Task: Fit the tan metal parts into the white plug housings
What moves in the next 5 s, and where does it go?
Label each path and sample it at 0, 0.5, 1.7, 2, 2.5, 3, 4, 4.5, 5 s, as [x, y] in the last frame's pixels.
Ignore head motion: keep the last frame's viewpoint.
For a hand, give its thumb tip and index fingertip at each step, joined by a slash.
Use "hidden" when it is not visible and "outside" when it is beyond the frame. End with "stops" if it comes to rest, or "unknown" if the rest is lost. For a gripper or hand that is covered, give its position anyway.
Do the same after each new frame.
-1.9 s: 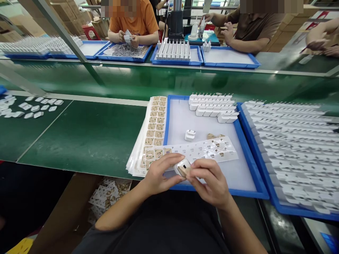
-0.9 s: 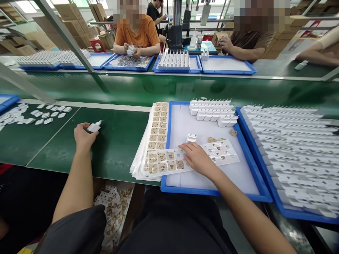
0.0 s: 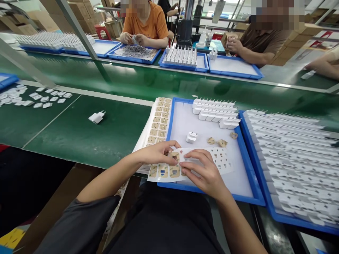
white plug housing: [192, 137] [192, 137] [179, 160] [183, 159] [184, 162] [184, 162] [184, 162] [184, 160] [187, 163]
tan square part: [174, 157] [205, 162] [182, 183] [185, 175] [186, 164] [185, 164] [183, 165] [181, 163] [184, 167]
left hand: [181, 165]/[181, 156] [177, 160]/[178, 152] [181, 168]/[177, 154] [180, 166]/[182, 151] [183, 169]/[182, 156] [183, 168]/[183, 156] [183, 167]/[183, 158] [182, 167]/[178, 158] [184, 168]/[181, 163]
right hand: [185, 168]/[181, 166] [203, 162]/[203, 163] [186, 176]/[185, 178] [190, 170]/[189, 172] [192, 158]/[193, 159] [192, 159]/[192, 159] [187, 158]/[190, 155] [187, 160]/[183, 152] [188, 158]/[182, 156]

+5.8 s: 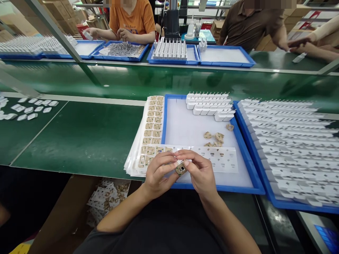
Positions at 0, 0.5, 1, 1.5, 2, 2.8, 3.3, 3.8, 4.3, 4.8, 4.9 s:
white plug housing: [180, 167] [181, 168] [179, 164] [169, 151] [93, 122] [80, 125] stops
backing strip with tan parts: [191, 159] [191, 159] [191, 159] [191, 159] [191, 159] [186, 164] [190, 165] [191, 162] stops
tan square part: [181, 169] [182, 169] [180, 165] [191, 188] hidden hidden hidden hidden hidden hidden hidden
tan square part: hidden hidden hidden hidden [167, 154] [167, 154] [174, 160] [189, 161] hidden hidden hidden
left hand: [179, 169]/[178, 167] [179, 169]/[179, 168] [180, 169]/[178, 161] [171, 157]/[165, 144] [102, 124]/[84, 122] [166, 149]/[168, 144] [172, 150]/[176, 145] [176, 136]/[178, 125] [193, 110]/[203, 92] [199, 108]/[200, 96] [197, 108]/[198, 97]
right hand: [183, 160]/[179, 159] [185, 160]/[179, 160] [187, 162]/[183, 163] [198, 172]/[196, 174] [196, 147]/[190, 141] [186, 151]/[179, 150] [177, 155]/[171, 155] [197, 160]/[194, 161] [195, 163]/[191, 164] stops

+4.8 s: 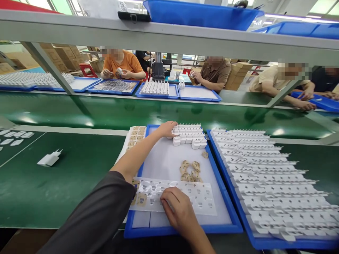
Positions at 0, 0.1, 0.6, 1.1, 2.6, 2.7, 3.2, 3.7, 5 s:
white plug housing: hidden hidden hidden [143, 171] [141, 202] [141, 202] [140, 203] [139, 204] [141, 200]
left hand: [176, 136]/[177, 126] [175, 137]/[176, 126] [156, 178]/[163, 154] [143, 177]/[144, 155] [145, 211]/[145, 191] [145, 212]/[145, 191] [145, 212]/[145, 191] [143, 211]/[144, 193] [143, 203]/[138, 196]
right hand: [165, 199]/[160, 201] [165, 199]/[160, 201] [165, 198]/[160, 201] [166, 196]/[162, 197] [151, 196]/[152, 197] [151, 196]/[151, 197] [149, 196]/[150, 198] [146, 197]/[147, 199] [137, 204]/[138, 191]

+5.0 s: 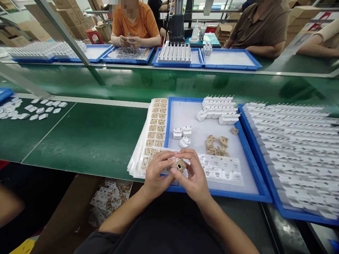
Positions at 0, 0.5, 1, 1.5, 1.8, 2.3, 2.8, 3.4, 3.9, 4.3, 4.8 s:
white plug housing: [178, 165] [181, 170] [183, 171] [184, 172] [184, 173] [182, 171] [184, 174] [181, 174] [181, 174] [181, 173] [184, 175]
tan square part: [179, 166] [180, 171] [182, 172] [182, 173] [182, 175] [181, 172] [184, 176] [180, 174] [181, 174] [182, 173] [185, 176]
left hand: [178, 168]/[177, 161] [181, 170]/[180, 164] [182, 171]/[181, 167] [181, 171]/[182, 170] [180, 172]/[182, 171] [181, 173]/[181, 166] [180, 174]/[183, 171] [180, 172]/[181, 168] [182, 174]/[180, 169] [183, 176]/[180, 168] [185, 176]/[184, 171]
right hand: [174, 168]/[175, 157] [185, 162]/[180, 160] [186, 163]/[180, 160] [187, 164]/[181, 163] [186, 166]/[182, 167] [188, 167]/[185, 167] [189, 169]/[188, 169] [187, 169]/[184, 167] [186, 168]/[183, 162] [189, 169]/[185, 171] [191, 174]/[190, 168]

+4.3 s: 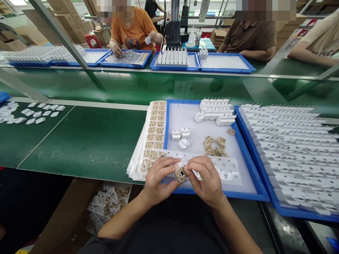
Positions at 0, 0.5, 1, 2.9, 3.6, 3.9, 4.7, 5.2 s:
white plug housing: [181, 172] [184, 174] [186, 175] hidden [81, 127] stops
backing strip with tan parts: [195, 167] [195, 167] [195, 167] [195, 167] [191, 174] [193, 173] [193, 170] [197, 165]
tan square part: hidden hidden hidden [166, 171] [166, 171] [166, 171] [189, 172] [190, 171]
left hand: [182, 176]/[180, 168] [184, 177]/[183, 171] [183, 177]/[185, 173] unknown
right hand: [188, 170]/[184, 171] [190, 174]/[189, 169] [190, 169]/[187, 169] [185, 158]/[181, 152] [179, 162]/[175, 160] [178, 170]/[172, 166] [194, 170]/[192, 172] [196, 168]/[194, 168]

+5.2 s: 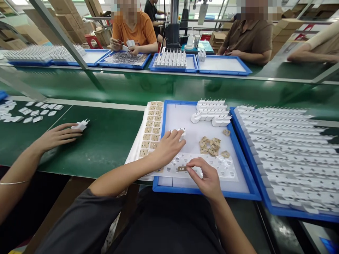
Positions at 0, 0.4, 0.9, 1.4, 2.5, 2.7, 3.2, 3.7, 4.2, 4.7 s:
white plug housing: [178, 150] [177, 157] [175, 163] [177, 167] [175, 165] [175, 167] [175, 171] [176, 171] [176, 169] [111, 128]
tan square part: [182, 169] [184, 176] [182, 188] [179, 169] [173, 166] [173, 168] [175, 172] [176, 173] [173, 171] hidden
left hand: [176, 144]/[182, 144] [176, 164]/[173, 149] [176, 172]/[176, 154] [178, 176]/[179, 158] [177, 174]/[174, 159] [179, 176]/[174, 163] [178, 175]/[176, 167] [178, 176]/[178, 169] [177, 177]/[176, 162] [115, 131]/[105, 126]
right hand: [189, 167]/[188, 166] [189, 171]/[187, 172] [187, 175]/[187, 177] [186, 162]/[186, 163] [176, 169]/[176, 158] [181, 163]/[176, 160] [180, 163]/[177, 164] [181, 163]/[178, 165] [183, 174]/[178, 175] [204, 148]/[202, 142]

